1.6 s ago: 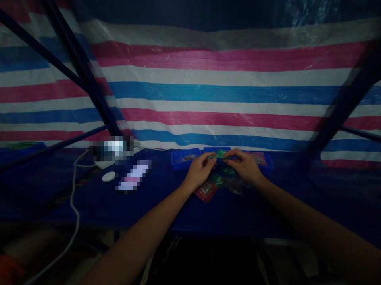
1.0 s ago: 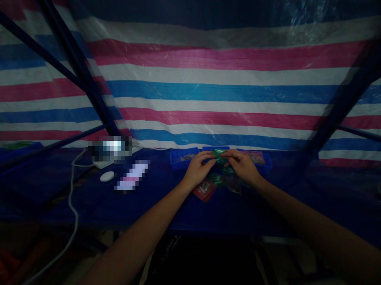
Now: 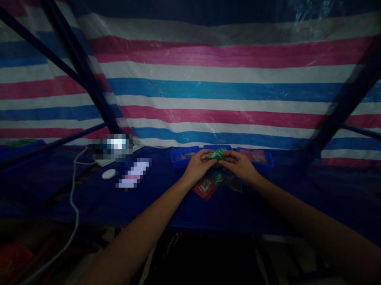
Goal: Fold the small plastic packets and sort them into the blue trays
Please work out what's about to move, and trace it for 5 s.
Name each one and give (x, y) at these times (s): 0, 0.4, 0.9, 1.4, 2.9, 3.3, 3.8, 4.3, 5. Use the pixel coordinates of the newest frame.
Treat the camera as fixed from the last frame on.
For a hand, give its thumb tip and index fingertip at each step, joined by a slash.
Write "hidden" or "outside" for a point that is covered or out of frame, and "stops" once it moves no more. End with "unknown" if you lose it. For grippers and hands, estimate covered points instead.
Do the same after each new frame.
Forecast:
green plastic packet: (217, 177) (217, 177) (217, 177) (217, 177) (216, 165) (218, 154) (218, 155) (219, 157) (215, 158)
left hand: (217, 162)/(215, 154) (212, 161)/(215, 158) (216, 159)/(219, 159) (213, 159)/(216, 159) (216, 162)/(215, 156) (219, 162)/(216, 154) (218, 160)/(214, 152) (222, 163)/(222, 154) (222, 164)/(223, 157)

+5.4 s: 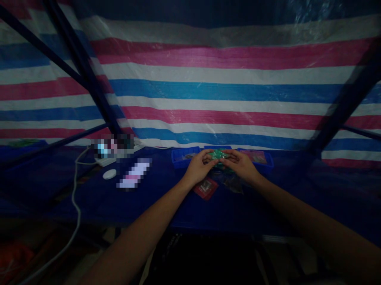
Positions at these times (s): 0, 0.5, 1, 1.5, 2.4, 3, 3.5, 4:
clear plastic packet: hidden hidden hidden hidden (232, 184) (232, 184) (232, 184) (223, 177)
left hand: (219, 161)/(216, 153) (225, 168)/(224, 158) (218, 163)/(218, 157) (221, 166)/(221, 162) (214, 162)/(219, 159) (214, 159)/(217, 157) (225, 171)/(224, 166) (223, 181)/(227, 177)
right hand: (222, 161)/(222, 154) (223, 161)/(225, 157) (222, 164)/(223, 160) (223, 160)/(221, 159) (230, 159)/(226, 158) (226, 161)/(220, 161) (226, 159)/(222, 149) (222, 161)/(218, 147)

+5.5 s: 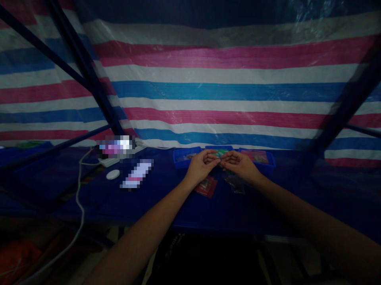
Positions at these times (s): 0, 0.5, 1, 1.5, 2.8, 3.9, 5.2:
clear plastic packet: (220, 161) (221, 160) (222, 159) (220, 159) (219, 160) (213, 157) (194, 157)
right hand: (223, 165)/(223, 159) (224, 162)/(225, 155) (225, 161)/(226, 154) (225, 160)/(226, 157) (223, 163)/(223, 158) (224, 163)/(222, 159) (228, 172)/(222, 170)

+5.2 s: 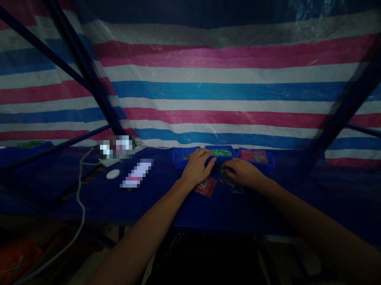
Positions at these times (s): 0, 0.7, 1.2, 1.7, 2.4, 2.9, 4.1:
green plastic packet: (226, 171) (221, 159) (220, 158) (218, 158) (221, 155) (220, 161) (219, 158)
right hand: (227, 172)/(222, 170) (225, 161)/(223, 158) (224, 161)/(225, 155) (222, 168)/(220, 161) (225, 160)/(226, 155) (229, 160)/(224, 159) (225, 159)/(225, 154)

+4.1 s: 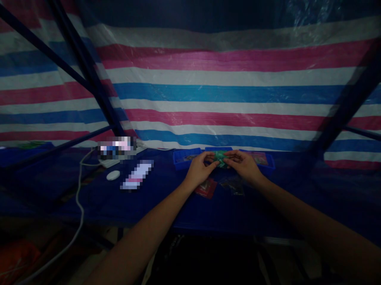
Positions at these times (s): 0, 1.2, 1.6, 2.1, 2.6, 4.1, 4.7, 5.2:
clear plastic packet: (231, 184) (231, 184) (231, 184) (231, 184) (228, 185) (218, 162) stops
left hand: (219, 162)/(217, 156) (218, 162)/(215, 155) (220, 164)/(220, 159) (218, 165)/(217, 159) (234, 199)/(237, 179) (218, 165)/(219, 161) (220, 163)/(220, 161) (220, 163)/(216, 160)

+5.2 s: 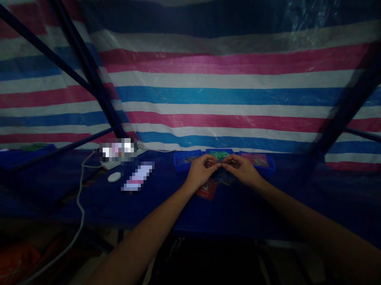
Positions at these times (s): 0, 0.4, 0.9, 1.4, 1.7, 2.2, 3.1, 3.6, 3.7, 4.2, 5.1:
clear plastic packet: (221, 163) (221, 162) (221, 161) (222, 160) (220, 163) (221, 161) (220, 164) (240, 155) (245, 153) (222, 161) (190, 156)
left hand: (221, 165)/(217, 161) (219, 163)/(219, 158) (219, 161)/(217, 156) (220, 163)/(220, 159) (222, 165)/(222, 160) (220, 165)/(219, 158) (221, 165)/(218, 160) (227, 180)/(224, 169) (227, 183)/(226, 173) (223, 168)/(223, 160) (193, 155)/(196, 153)
right hand: (224, 166)/(224, 163) (225, 165)/(226, 159) (226, 162)/(228, 157) (226, 161)/(229, 157) (226, 159)/(224, 161) (224, 163)/(224, 158) (225, 163)/(224, 158) (233, 154)/(230, 151) (238, 151)/(235, 147) (227, 162)/(225, 159) (225, 174)/(220, 172)

